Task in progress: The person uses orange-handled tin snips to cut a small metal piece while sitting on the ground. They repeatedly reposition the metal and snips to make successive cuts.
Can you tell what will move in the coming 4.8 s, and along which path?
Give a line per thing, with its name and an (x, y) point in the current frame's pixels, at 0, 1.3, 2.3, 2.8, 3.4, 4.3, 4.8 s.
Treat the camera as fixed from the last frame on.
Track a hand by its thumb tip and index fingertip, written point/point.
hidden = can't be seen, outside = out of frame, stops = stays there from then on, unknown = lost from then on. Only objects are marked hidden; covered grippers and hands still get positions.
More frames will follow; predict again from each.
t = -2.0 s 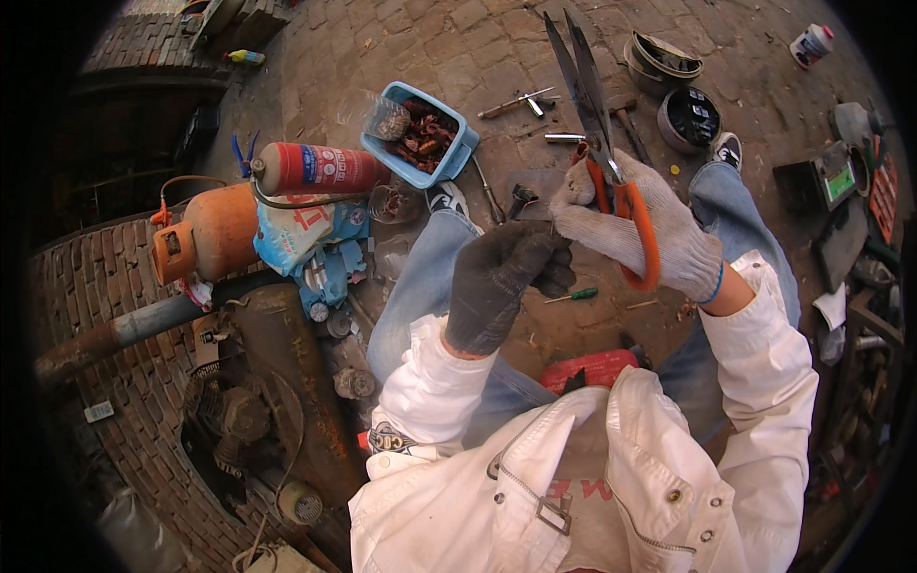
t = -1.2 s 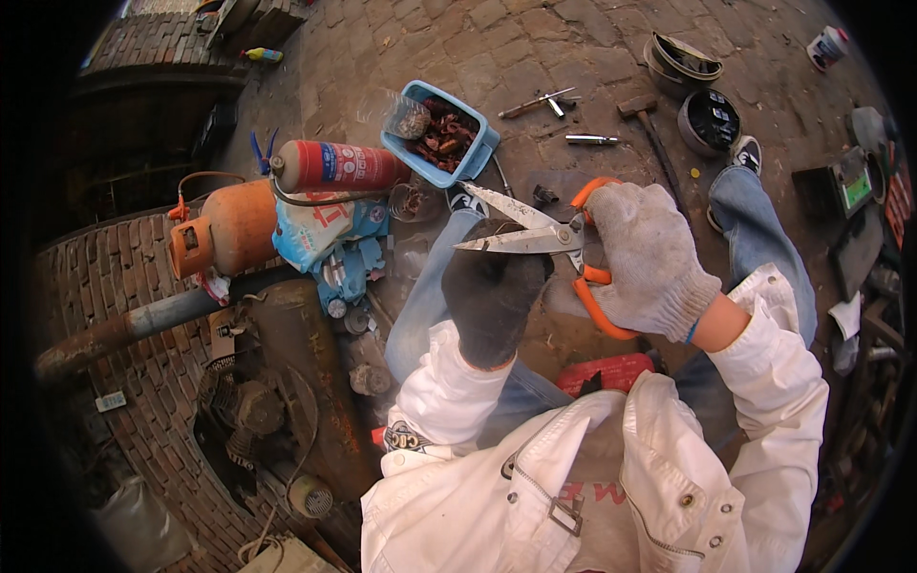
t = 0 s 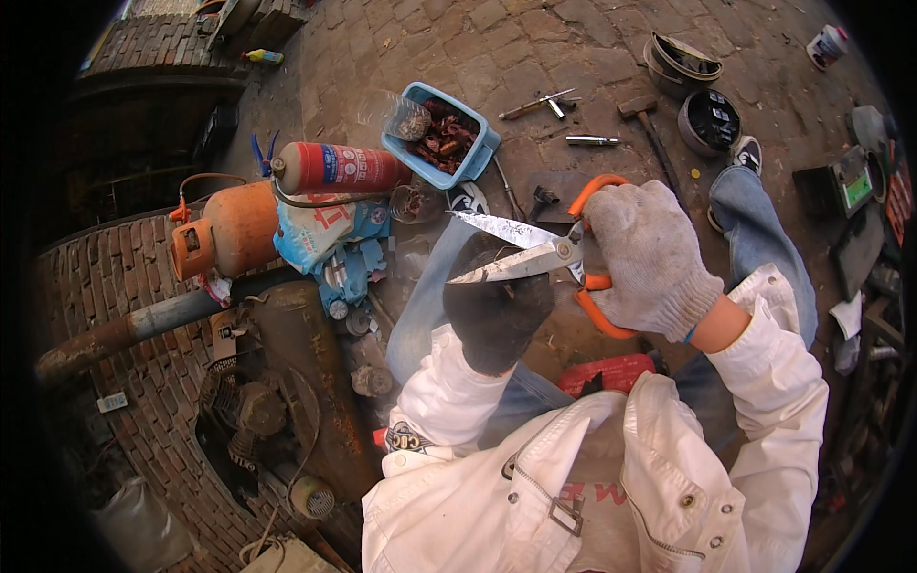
left hand: (537, 262)/(532, 245) (530, 261)/(520, 242) (526, 263)/(522, 245) (531, 263)/(535, 247) (512, 277)/(506, 236) (529, 259)/(526, 228) (529, 256)/(531, 233)
right hand: (587, 273)/(589, 221) (587, 283)/(588, 224) (593, 282)/(593, 228) (591, 287)/(593, 231) (587, 293)/(597, 237) (590, 267)/(597, 221) (588, 271)/(597, 216)

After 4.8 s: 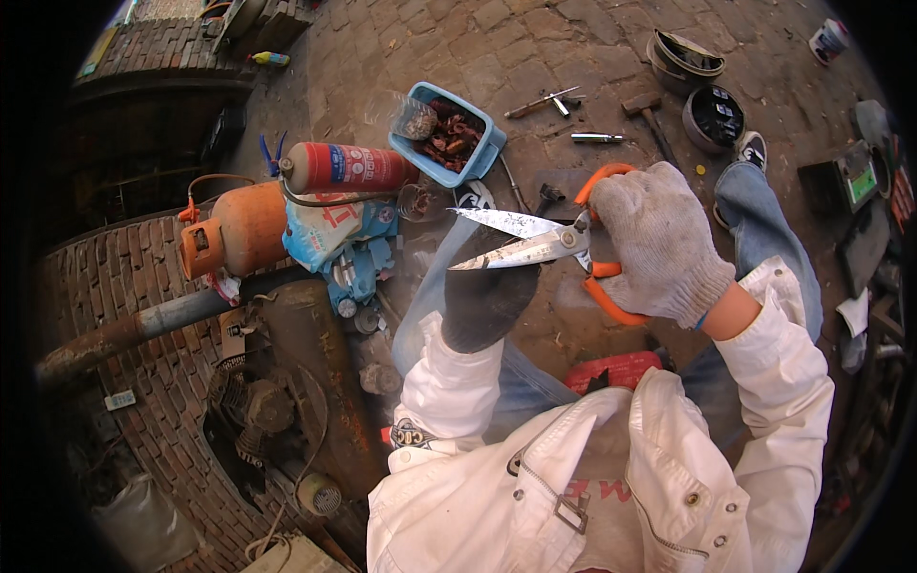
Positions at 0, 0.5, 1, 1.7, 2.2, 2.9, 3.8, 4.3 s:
orange-handled tin snips: (572, 241) (575, 238) (573, 239) (604, 212) (610, 169) (613, 152) (637, 148) (621, 134)
small thin curved metal strip: hidden hidden hidden (530, 236) (542, 208) (538, 213) hidden hidden
left hand: (533, 251)/(534, 228) (545, 260)/(527, 217) (534, 269)/(532, 226) (542, 264)/(554, 252) (559, 233)/(559, 215) (520, 217)/(533, 208) (510, 187)/(506, 182) (530, 160)/(523, 157)
right hand: (591, 265)/(599, 210) (597, 263)/(604, 211) (603, 272)/(609, 220) (576, 254)/(605, 223) (570, 254)/(575, 223) (591, 237)/(596, 231) (583, 198)/(602, 176) (547, 163)/(563, 161)

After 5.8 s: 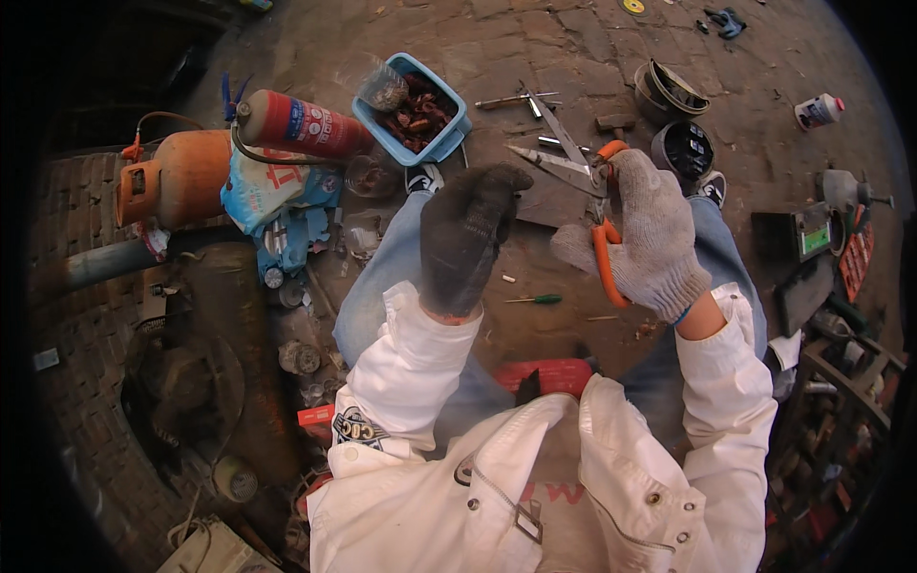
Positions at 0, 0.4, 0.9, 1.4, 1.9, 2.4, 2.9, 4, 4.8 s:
orange-handled tin snips: (598, 183) (572, 195) (571, 197) (572, 220) (570, 199) (570, 201) (560, 219) (566, 206) (578, 198)
left hand: (499, 182)/(518, 182) (518, 192)/(515, 180) (513, 193)/(509, 180) (510, 187)/(519, 182) (510, 186)/(513, 181) (515, 193)/(514, 175) (511, 188)/(519, 181) (514, 200)/(511, 178) (516, 195)/(522, 186)
right hand: (565, 239)/(611, 166) (555, 245)/(598, 181) (567, 240)/(591, 185) (557, 254)/(584, 216) (547, 248)/(588, 187) (560, 242)/(587, 187) (554, 253)/(563, 226) (561, 246)/(585, 197) (571, 239)/(589, 179)

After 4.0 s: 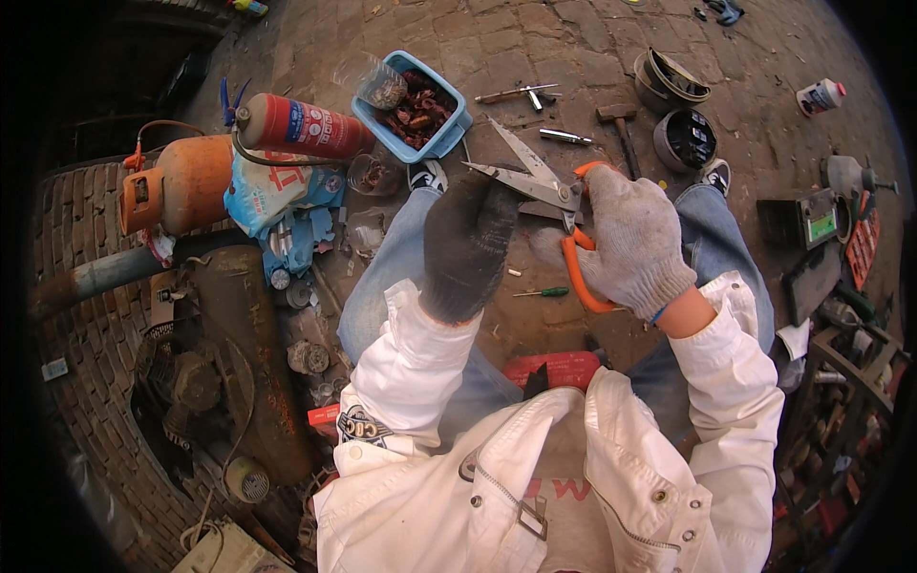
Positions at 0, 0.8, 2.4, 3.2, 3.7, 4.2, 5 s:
orange-handled tin snips: (567, 198) (578, 189) (572, 196) (573, 203) (569, 203) (621, 154) (585, 186)
left hand: (513, 193)/(510, 172) (515, 188)/(521, 178) (520, 207)/(530, 193) (526, 216)/(522, 194) (515, 209)/(518, 192) (542, 228)/(549, 222) (484, 195)/(489, 188)
right hand: (563, 238)/(586, 188) (573, 231)/(589, 169) (582, 237)/(590, 178) (583, 231)/(592, 173) (579, 236)/(587, 185) (561, 222)/(566, 209) (580, 231)/(592, 169)

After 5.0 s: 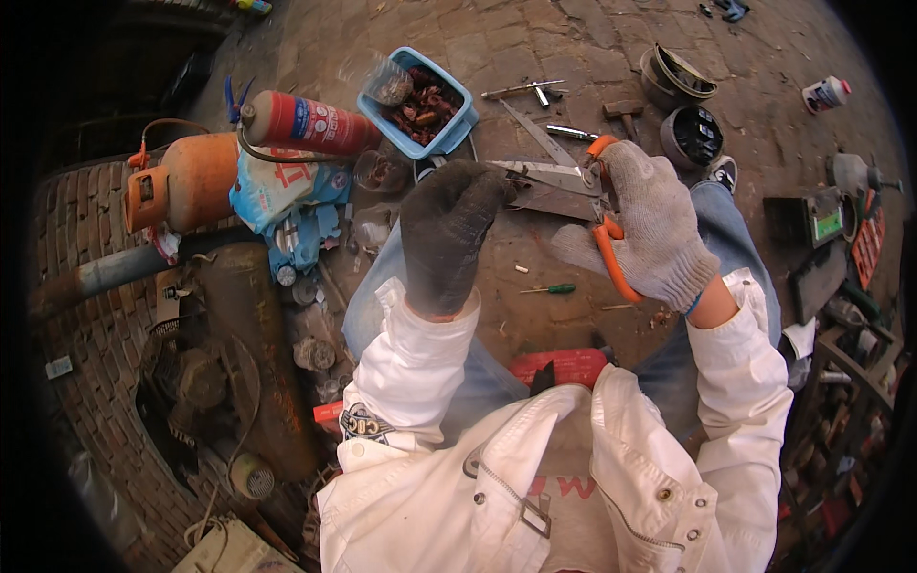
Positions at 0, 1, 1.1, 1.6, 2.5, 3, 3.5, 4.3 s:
orange-handled tin snips: (593, 182) (569, 196) (570, 197) (557, 203) (576, 191) (575, 193) (572, 203) (578, 205)
left hand: (493, 190)/(497, 183) (490, 188)/(483, 168) (493, 187)/(490, 173) (497, 179)/(500, 180) (504, 202)/(502, 173) (502, 191)/(503, 168) (510, 216)/(500, 182) (493, 187)/(498, 170)
right hand: (589, 226)/(600, 165) (572, 237)/(593, 179) (569, 237)/(590, 185) (573, 274)/(554, 256) (582, 230)/(594, 169) (578, 232)/(601, 173) (577, 233)/(604, 181) (573, 245)/(580, 190)

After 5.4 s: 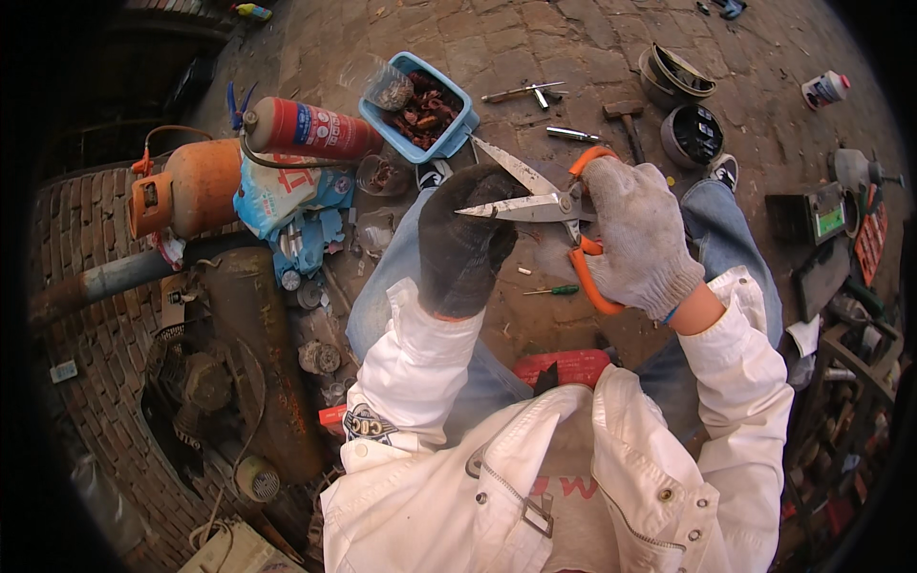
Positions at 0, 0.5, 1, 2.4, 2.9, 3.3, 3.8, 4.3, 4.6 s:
orange-handled tin snips: (570, 206) (570, 207) (565, 217) (571, 217) (596, 174) (623, 154) (636, 123) (602, 138) (598, 142)
small thin curved metal strip: hidden hidden hidden hidden (523, 181) (535, 180) (546, 193) (521, 190) (529, 187)
left hand: (489, 194)/(494, 167) (487, 195)/(485, 165) (495, 190)/(504, 174) (490, 193)/(498, 172) (492, 184)/(506, 171) (521, 186)/(525, 174) (534, 206)/(535, 191) (507, 194)/(508, 184) (514, 197)/(511, 187)
right hand: (576, 243)/(583, 185) (576, 243)/(581, 187) (552, 263)/(558, 230) (569, 251)/(581, 217) (558, 228)/(576, 213) (554, 226)/(552, 201) (582, 194)/(582, 193) (555, 203)/(566, 218) (542, 207)/(551, 211)

